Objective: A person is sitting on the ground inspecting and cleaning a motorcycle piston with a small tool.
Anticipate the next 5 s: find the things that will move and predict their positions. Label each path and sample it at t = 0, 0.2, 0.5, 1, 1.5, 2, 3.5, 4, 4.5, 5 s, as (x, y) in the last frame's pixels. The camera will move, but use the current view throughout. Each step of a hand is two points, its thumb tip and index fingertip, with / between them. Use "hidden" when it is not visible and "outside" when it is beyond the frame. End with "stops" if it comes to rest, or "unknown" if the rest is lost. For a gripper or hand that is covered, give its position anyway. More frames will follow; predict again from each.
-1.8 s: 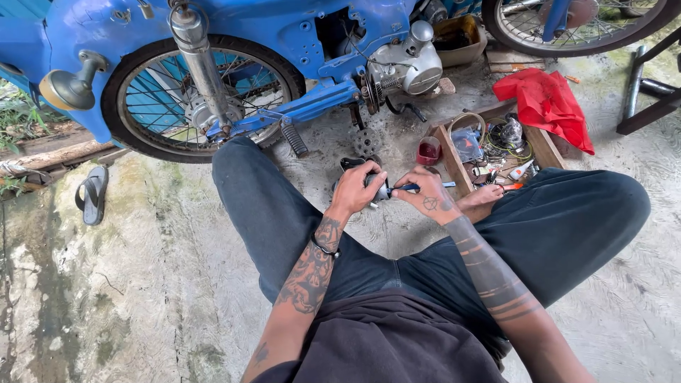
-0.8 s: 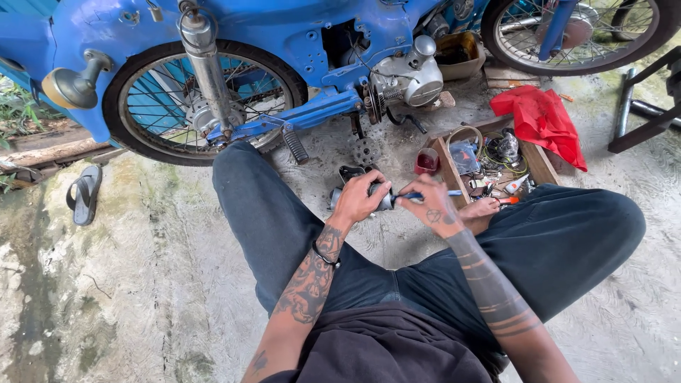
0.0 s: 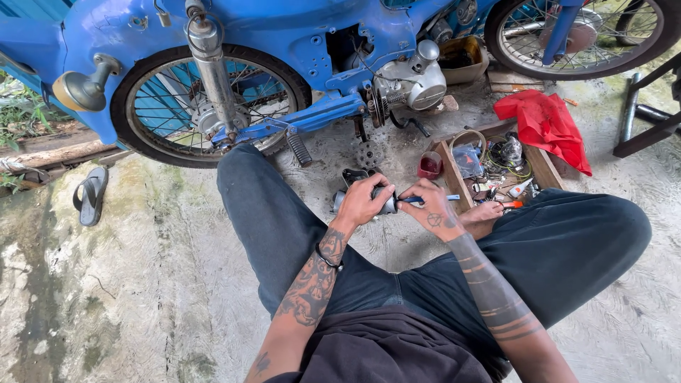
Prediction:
right hand: (397, 205)/(401, 197) (410, 195)/(413, 188) (409, 196)/(411, 190) (407, 198)/(409, 191) (400, 205)/(401, 198) (408, 197)/(411, 193) (406, 199)/(408, 192) (413, 196)/(415, 189) (407, 200)/(409, 193) (405, 205)/(407, 196)

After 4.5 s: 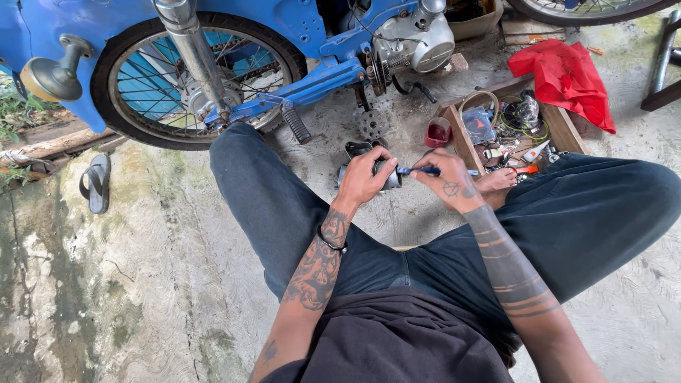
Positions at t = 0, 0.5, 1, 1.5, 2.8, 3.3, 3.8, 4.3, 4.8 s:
right hand: (412, 175)/(414, 167) (409, 179)/(412, 170) (420, 168)/(423, 160) (412, 181)/(414, 173) (415, 180)/(416, 172) (420, 175)/(421, 169) (412, 184)/(413, 178) (409, 185)/(409, 185) (411, 185)/(413, 179)

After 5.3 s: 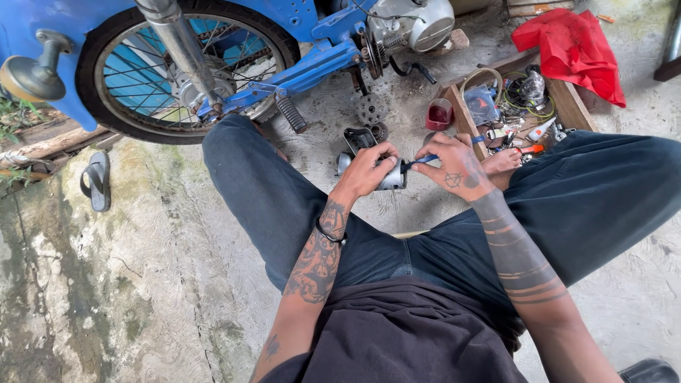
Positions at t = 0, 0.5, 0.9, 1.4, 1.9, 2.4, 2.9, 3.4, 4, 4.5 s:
silver metal piston: (389, 174) (390, 180) (391, 169) (392, 166) (392, 171) (391, 167) (390, 166) (389, 165) (393, 158) (392, 156)
small blue wire brush: (432, 156) (433, 151) (438, 159) (431, 162) (424, 171) (427, 165) (431, 162) (428, 163) (431, 158) (433, 159)
left hand: (396, 161)/(399, 159) (397, 158)/(398, 166) (400, 173)/(393, 155) (402, 166)/(393, 145) (400, 159)/(396, 148) (398, 154)/(394, 146) (394, 149)/(392, 148) (390, 147)/(387, 149) (396, 159)/(386, 144) (391, 145)/(390, 142)
right hand: (416, 168)/(418, 159) (408, 160)/(414, 157) (418, 163)/(423, 159) (411, 168)/(412, 159) (405, 175)/(408, 175) (408, 166)/(407, 165) (412, 165)/(410, 163) (408, 165)/(407, 161) (416, 157)/(412, 152) (419, 159)/(414, 159)

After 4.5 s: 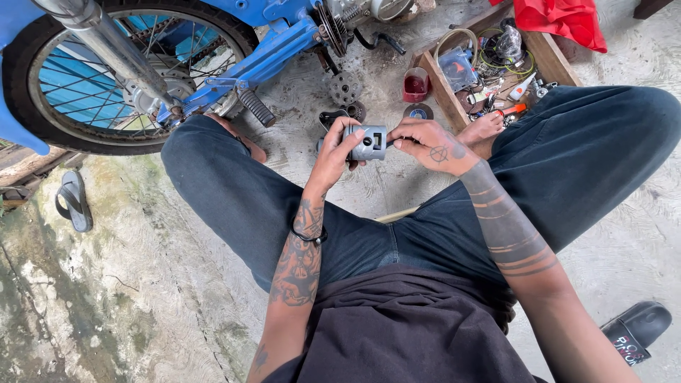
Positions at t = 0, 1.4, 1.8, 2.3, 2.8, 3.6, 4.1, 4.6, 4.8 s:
silver metal piston: (365, 143) (356, 147) (347, 147) (346, 139) stops
small blue wire brush: (409, 139) (404, 149) (402, 150) (402, 146) (414, 124) (410, 125) (424, 127) (407, 138) (404, 141)
left hand: (361, 132)/(360, 127) (352, 130)/(359, 126) (342, 136)/(351, 125) (340, 126)/(343, 119) (342, 120)/(343, 127) (334, 114)/(343, 133) (329, 114)/(339, 130) (338, 116)/(344, 132) (338, 118)/(340, 131)
right hand: (395, 142)/(389, 142) (386, 154)/(380, 151) (383, 155)/(379, 156) (385, 151)/(381, 145) (399, 128)/(397, 120) (393, 127)/(391, 120) (408, 127)/(406, 122) (390, 139)/(387, 135) (389, 144)/(386, 140)

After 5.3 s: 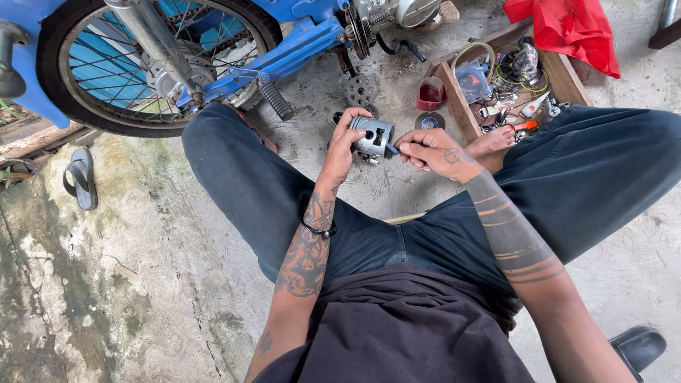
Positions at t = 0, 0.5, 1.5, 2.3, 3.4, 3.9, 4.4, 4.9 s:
silver metal piston: (370, 137) (377, 140) (371, 137) (378, 142) (383, 127) (386, 135) (391, 137) (390, 140)
small blue wire brush: (410, 152) (407, 146) (420, 138) (424, 135) (439, 124) (432, 129) (438, 126) (437, 127)
left hand: (364, 130)/(370, 114) (365, 146)/(374, 120) (363, 115)/(367, 129) (371, 119)/(380, 136) (385, 145)/(372, 114) (387, 154)/(378, 116) (389, 144)/(377, 112) (382, 129)/(388, 112)
right hand: (403, 146)/(397, 151) (399, 154)/(396, 144) (408, 138)/(397, 137) (406, 139)/(396, 138) (427, 126)/(424, 115) (413, 133)/(412, 127) (423, 123)/(418, 118) (420, 124)/(421, 122)

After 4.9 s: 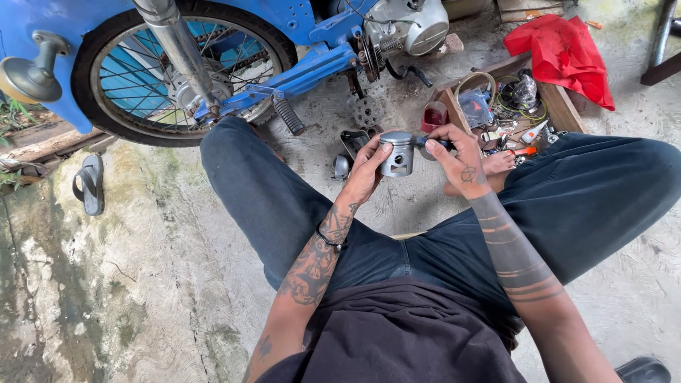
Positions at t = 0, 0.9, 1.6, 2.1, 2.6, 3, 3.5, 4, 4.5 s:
silver metal piston: (397, 154) (401, 161) (403, 165) (404, 165) (405, 167) (404, 165) (401, 161) (397, 155) (396, 157)
left hand: (390, 144)/(395, 128) (410, 182)/(403, 140) (408, 186)/(407, 147) (406, 185)/(409, 149) (407, 187)/(410, 151) (408, 186)/(407, 149) (409, 183)/(404, 145) (408, 170)/(392, 137) (399, 163)/(395, 138)

